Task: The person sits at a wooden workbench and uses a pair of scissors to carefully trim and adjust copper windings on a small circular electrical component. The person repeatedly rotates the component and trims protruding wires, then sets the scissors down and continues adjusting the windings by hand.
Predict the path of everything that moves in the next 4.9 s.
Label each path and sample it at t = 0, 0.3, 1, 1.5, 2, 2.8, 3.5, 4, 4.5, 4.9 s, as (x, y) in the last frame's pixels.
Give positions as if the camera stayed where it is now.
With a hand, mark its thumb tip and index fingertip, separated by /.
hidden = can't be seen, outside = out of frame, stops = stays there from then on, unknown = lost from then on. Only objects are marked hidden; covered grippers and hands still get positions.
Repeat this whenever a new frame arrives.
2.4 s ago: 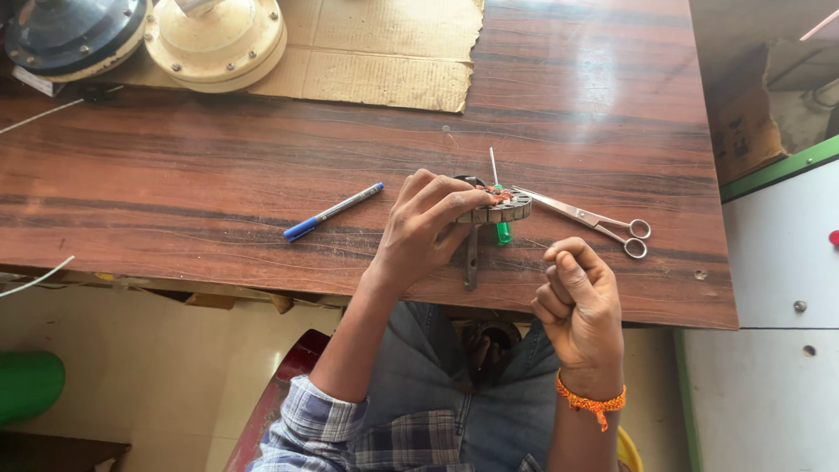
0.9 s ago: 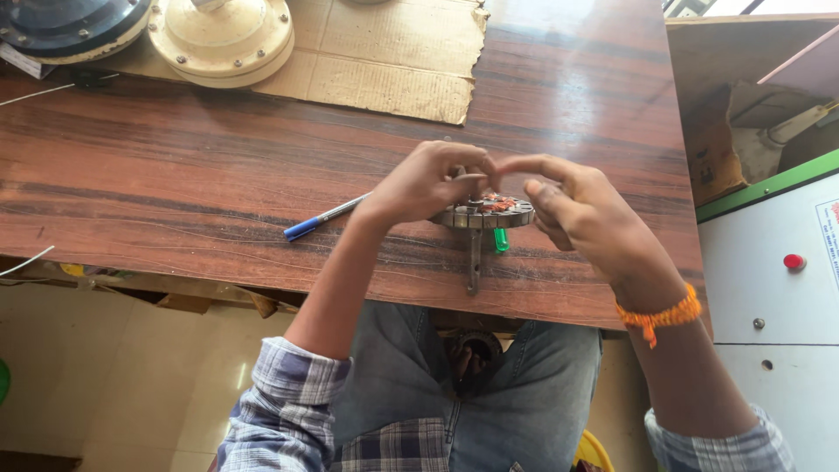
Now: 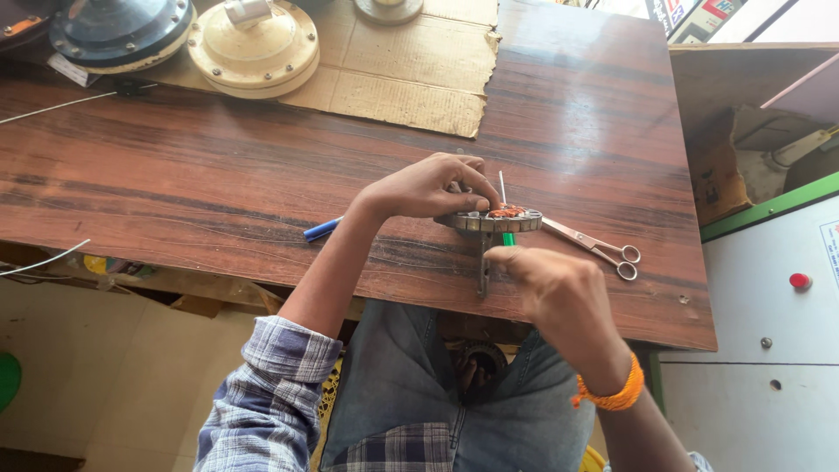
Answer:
left hand: (485, 213)/(499, 204) (511, 197)/(490, 208) (517, 199)/(482, 214) (518, 202)/(485, 214) (511, 198)/(483, 209) (494, 186)/(471, 208) (502, 185)/(456, 225) (485, 257)/(507, 214) (491, 241)/(503, 209) (494, 238)/(503, 207)
right hand: (512, 268)/(490, 249) (504, 284)/(482, 260) (503, 278)/(484, 265) (498, 286)/(484, 279) (494, 286)/(488, 284) (499, 284)/(488, 279) (504, 284)/(499, 287) (502, 285)/(495, 288) (552, 275)/(533, 268) (577, 242)/(537, 216)

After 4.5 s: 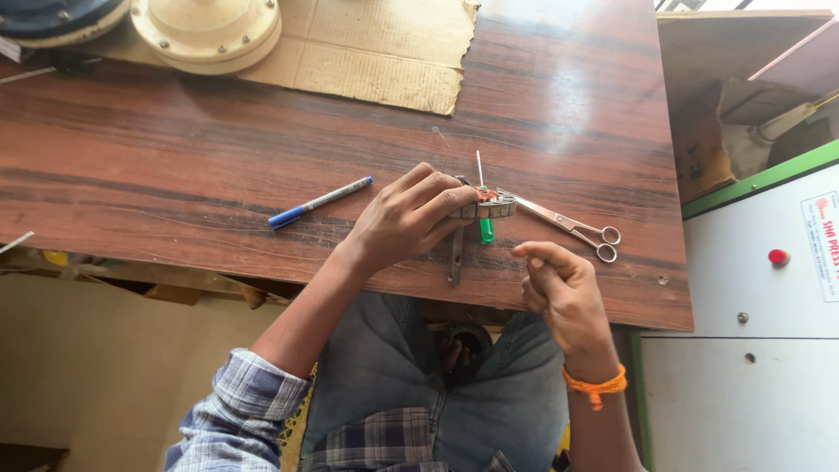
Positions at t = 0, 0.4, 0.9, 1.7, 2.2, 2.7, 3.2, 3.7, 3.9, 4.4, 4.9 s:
left hand: (468, 224)/(480, 190) (472, 221)/(480, 189) (482, 223)/(479, 185) (465, 189)/(481, 181) (505, 187)/(481, 172) (478, 220)/(492, 186) (468, 222)/(490, 207) (482, 219)/(470, 200) (479, 218)/(466, 211) (483, 219)/(466, 210) (486, 221)/(467, 212)
right hand: (532, 258)/(513, 250) (555, 224)/(515, 197) (542, 197)/(508, 172) (497, 225)/(484, 205) (504, 269)/(490, 249) (548, 252)/(525, 239) (536, 209)/(498, 188) (569, 257)/(531, 221) (573, 251)/(532, 219) (558, 218)/(514, 196) (567, 212)/(529, 184)

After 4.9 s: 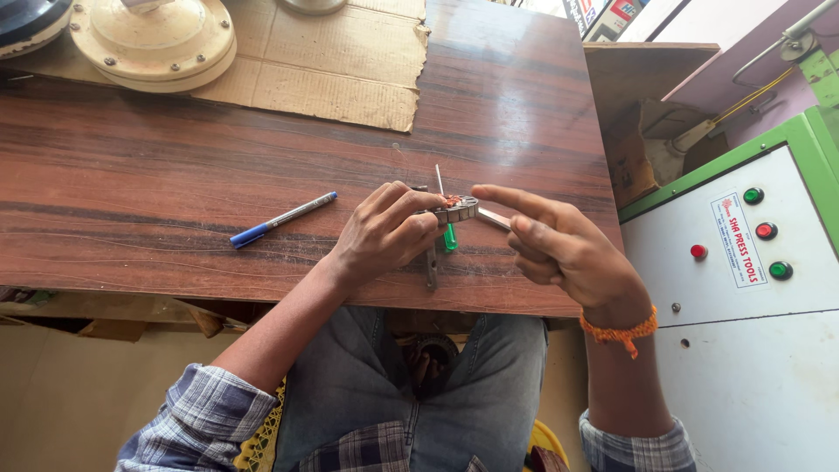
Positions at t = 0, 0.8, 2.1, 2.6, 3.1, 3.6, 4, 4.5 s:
round metal stator with copper windings and shaft: (448, 211) (444, 209) (432, 204) (440, 199) (423, 217) (429, 220) stops
left hand: (446, 232)/(427, 224) (453, 182)/(457, 173) (418, 189)/(433, 185) (440, 224)/(445, 174) (415, 234)/(427, 188) (425, 237)/(434, 199) (427, 238)/(437, 197) (440, 237)/(435, 200)
right hand: (519, 219)/(483, 195) (473, 190)/(446, 182) (461, 235)/(450, 221) (463, 253)/(447, 235) (478, 271)/(460, 248) (505, 250)/(483, 231) (499, 235)/(470, 214) (492, 199)/(462, 177)

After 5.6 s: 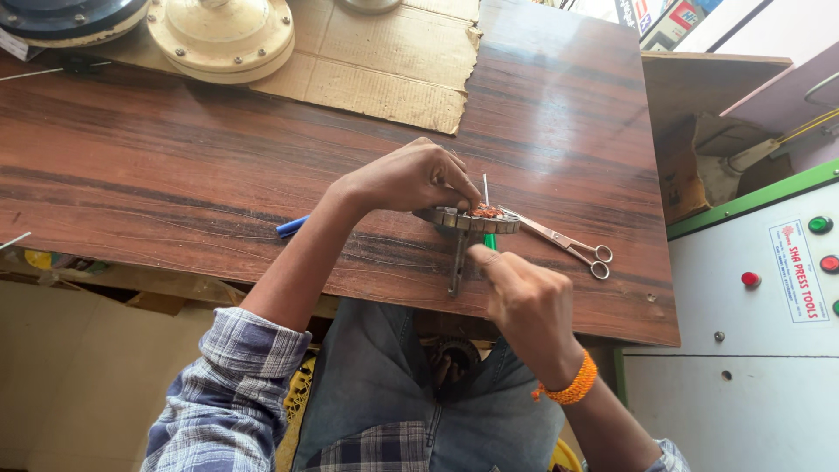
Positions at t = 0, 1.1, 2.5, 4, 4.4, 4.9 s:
left hand: (463, 208)/(482, 201) (471, 241)/(483, 206) (473, 210)/(485, 200) (471, 233)/(478, 200) stops
right hand: (490, 271)/(475, 249) (515, 223)/(514, 224) (474, 222)/(480, 216) (519, 219)/(524, 220) (515, 211)/(517, 210) (511, 225)/(513, 222)

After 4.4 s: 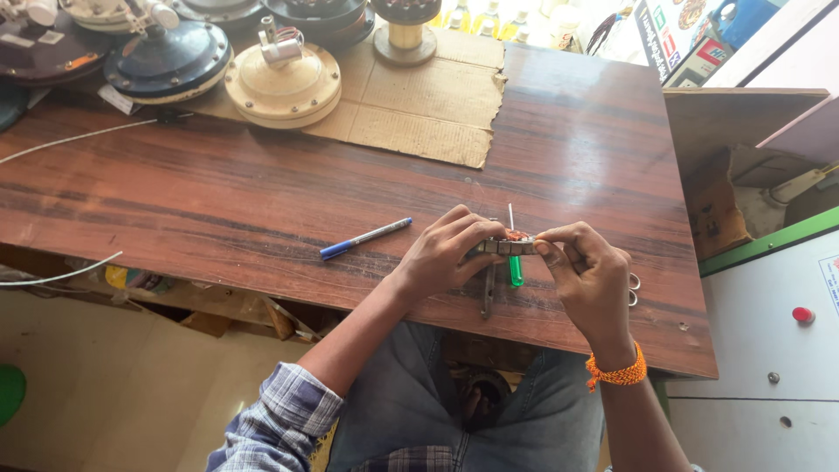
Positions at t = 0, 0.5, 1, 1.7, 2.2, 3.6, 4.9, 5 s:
left hand: (498, 262)/(505, 228) (497, 259)/(497, 231) (492, 263)/(492, 230) (496, 268)/(499, 232) (509, 232)/(499, 208) (491, 233)/(506, 224) (505, 262)/(518, 232) (506, 262)/(519, 231)
right hand: (541, 241)/(543, 240) (537, 254)/(539, 251) (531, 265)/(532, 264) (538, 241)/(543, 240) (506, 206)/(516, 204) (520, 260)/(511, 249) (554, 238)/(546, 229) (554, 232)/(547, 227)

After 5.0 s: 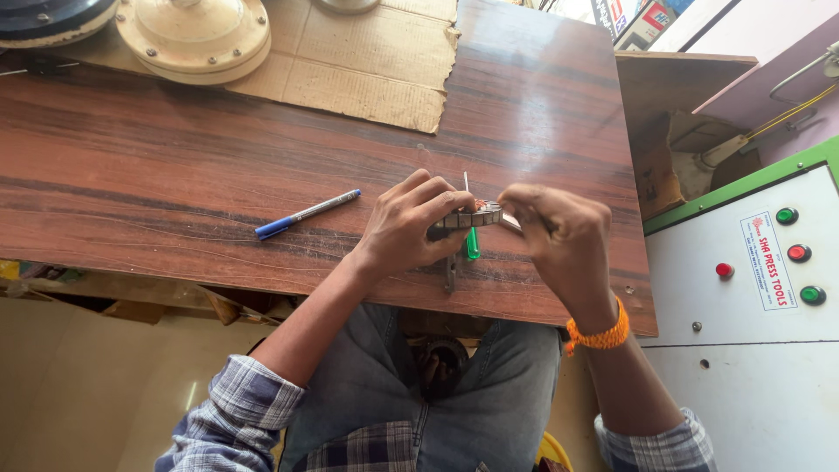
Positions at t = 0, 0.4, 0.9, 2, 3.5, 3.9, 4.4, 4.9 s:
round metal stator with copper windings and shaft: (465, 218) (466, 216) (446, 214) (455, 207) (467, 222) (464, 219) (440, 223) (455, 215)
left hand: (460, 232)/(473, 199) (476, 193)/(476, 167) (455, 198)/(467, 190) (446, 195)/(462, 188) (459, 242)/(473, 204) (477, 197)/(474, 188) (445, 205)/(463, 199) (448, 207)/(463, 201)
right hand: (509, 200)/(502, 194) (469, 168)/(474, 165) (468, 211)/(471, 203) (457, 254)/(449, 251) (513, 216)/(514, 215) (465, 171)/(474, 167) (459, 225)/(460, 213) (453, 244)/(447, 236)

